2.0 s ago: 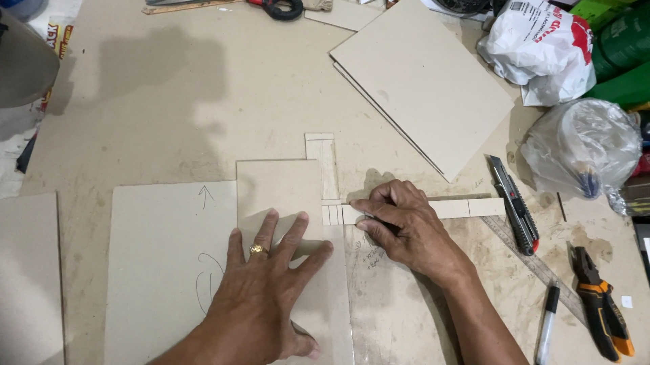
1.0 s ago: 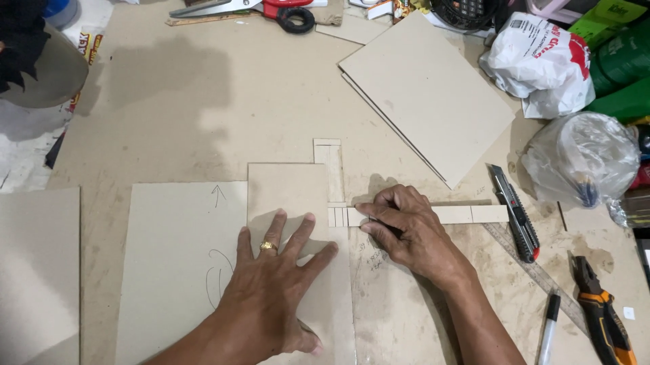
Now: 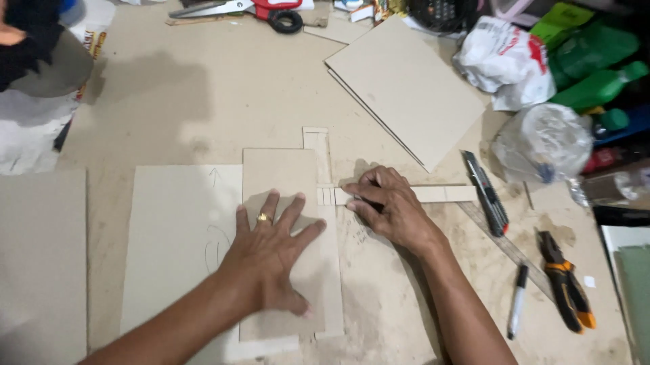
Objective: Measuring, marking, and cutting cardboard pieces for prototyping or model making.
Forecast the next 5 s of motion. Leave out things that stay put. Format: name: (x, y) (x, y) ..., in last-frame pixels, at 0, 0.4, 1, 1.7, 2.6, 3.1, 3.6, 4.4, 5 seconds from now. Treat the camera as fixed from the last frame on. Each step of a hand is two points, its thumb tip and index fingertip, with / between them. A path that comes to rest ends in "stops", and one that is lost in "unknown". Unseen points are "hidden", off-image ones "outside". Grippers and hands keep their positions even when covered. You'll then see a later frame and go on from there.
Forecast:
cardboard measuring strip with black marks: (398, 195) (411, 233) (451, 305) (422, 311) stops
left hand: (305, 318)/(322, 224) (301, 325)/(323, 236) (305, 340)/(320, 237) (313, 321)/(320, 233) (326, 303)/(323, 225) (325, 301)/(321, 232) stops
right hand: (350, 206)/(343, 187) (362, 228)/(358, 209) (385, 301)/(377, 280) (360, 327)/(350, 305) stops

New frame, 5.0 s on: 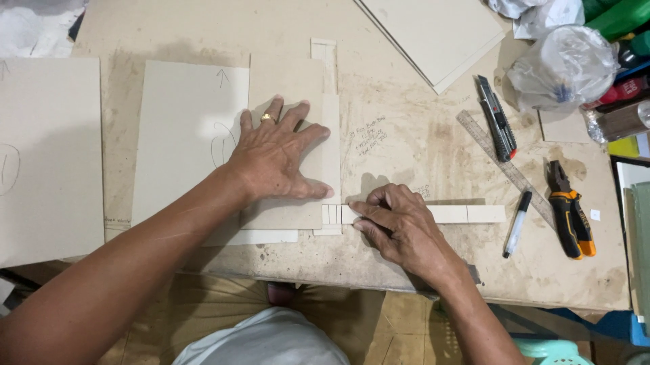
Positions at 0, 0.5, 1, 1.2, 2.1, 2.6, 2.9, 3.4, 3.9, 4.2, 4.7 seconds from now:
cardboard measuring strip with black marks: (416, 214) (416, 213) (417, 214) (417, 214) (415, 212) (414, 209) (443, 136) (408, 99) stops
left hand: (322, 197)/(327, 139) (316, 219)/(327, 136) (317, 218)/(326, 136) (313, 218)/(326, 135) (318, 220)/(321, 114) (319, 215)/(320, 113) (313, 210)/(322, 115) (317, 213)/(324, 118) (325, 232)/(325, 107) (334, 236)/(325, 112) (336, 231)/(324, 114)
right hand: (356, 226)/(350, 210) (357, 226)/(352, 209) (358, 226)/(350, 210) (358, 225)/(350, 209) (356, 225)/(348, 203) (357, 224)/(349, 204) (385, 142)/(380, 124) (353, 114)/(345, 97) stops

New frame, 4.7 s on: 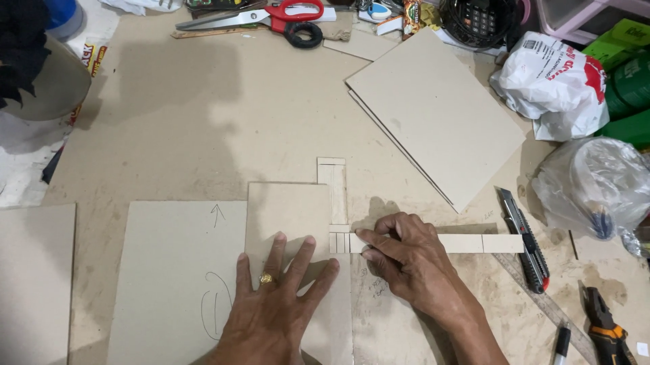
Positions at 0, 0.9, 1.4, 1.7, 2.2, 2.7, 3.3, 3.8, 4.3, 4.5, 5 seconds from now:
cardboard measuring strip with black marks: (429, 243) (428, 243) (429, 244) (428, 239) outside outside stops
left hand: outside/(331, 262) outside/(331, 265) outside/(331, 266) outside/(331, 267) outside/(330, 268) outside/(330, 271) outside/(329, 270) (333, 363)/(329, 270) stops
right hand: (367, 256)/(355, 234) (367, 257)/(355, 234) (367, 257)/(355, 236) (366, 256)/(355, 235) outside/(375, 362) outside outside outside outside outside outside

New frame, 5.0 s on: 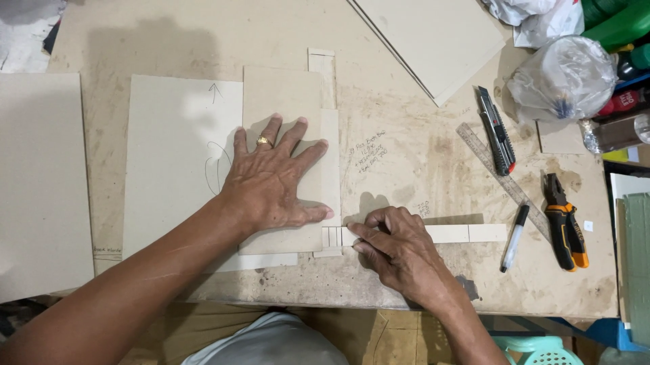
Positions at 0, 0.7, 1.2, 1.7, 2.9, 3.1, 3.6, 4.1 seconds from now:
cardboard measuring strip with black marks: (416, 234) (416, 235) (448, 164) (412, 113) (409, 112) (422, 102) (442, 92) (442, 92)
black and silver utility knife: (496, 132) (496, 132) (496, 132) (496, 132) (496, 132) (496, 132) (496, 129) (525, 192)
left hand: (329, 216)/(324, 143) (324, 241)/(326, 143) (322, 243)/(319, 133) (325, 250)/(319, 122) (307, 238)/(317, 139) (310, 247)/(311, 129) (298, 218)/(312, 130) (298, 230)/(301, 145)
right hand: (359, 249)/(346, 225) (359, 249)/(347, 225) (381, 174)/(376, 153) (355, 128)/(347, 112) (353, 131)/(344, 110) (362, 112)/(357, 103) (496, 140)/(501, 136) (528, 204)/(525, 203)

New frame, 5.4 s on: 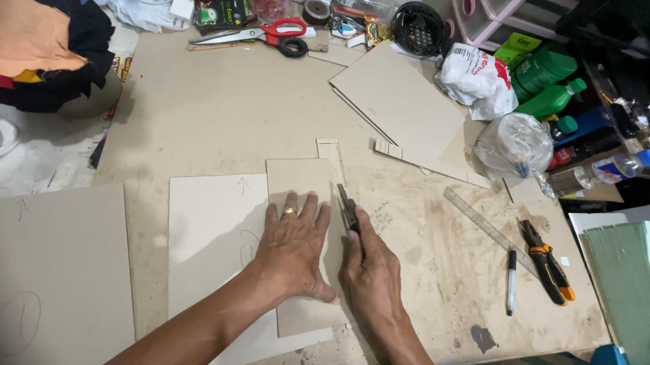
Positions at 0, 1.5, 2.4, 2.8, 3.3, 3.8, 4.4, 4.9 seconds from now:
black and silver utility knife: (349, 211) (360, 322) (373, 273) (345, 216) (342, 214) (359, 306) (370, 360) (350, 224)
right hand: (352, 236)/(360, 207) (364, 359)/(368, 316) (376, 304)/(382, 269) (348, 240)/(353, 207) (347, 234)/(346, 207) (362, 344)/(363, 297) outside/(381, 349) (357, 244)/(358, 216)

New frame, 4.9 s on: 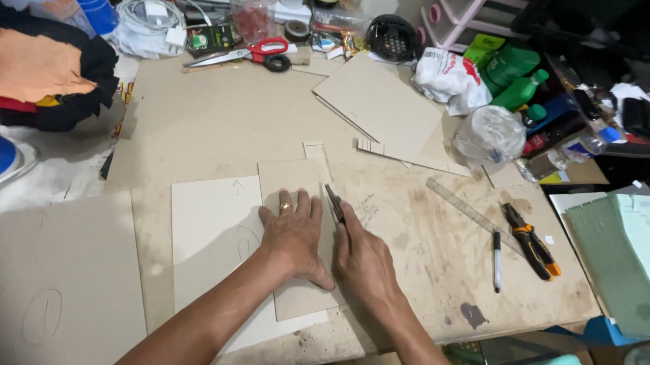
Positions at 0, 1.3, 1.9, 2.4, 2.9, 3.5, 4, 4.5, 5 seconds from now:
black and silver utility knife: (335, 207) (361, 336) (337, 209) (330, 201) (407, 302) (398, 277) (405, 241) stops
marker pen with black cap: (497, 262) (497, 262) (497, 262) (497, 262) (497, 262) (497, 262) (497, 262) (482, 265) (328, 339)
plain narrow cardboard strip: hidden hidden hidden hidden (343, 245) (348, 256) (255, 243) (255, 319) (236, 344)
left hand: (331, 291)/(316, 201) (327, 292)/(315, 201) (328, 295)/(314, 203) (331, 295)/(315, 204) (328, 295)/(316, 202) (348, 299)/(314, 257) (236, 293)/(249, 304) (245, 357)/(235, 331) outside/(293, 342)
right hand: (344, 227)/(345, 204) outside/(369, 326) (345, 231)/(347, 208) (337, 218)/(333, 200) (396, 335)/(407, 293) (366, 309)/(408, 256) (437, 265)/(434, 251) (459, 268)/(459, 260) (326, 346)/(305, 354)

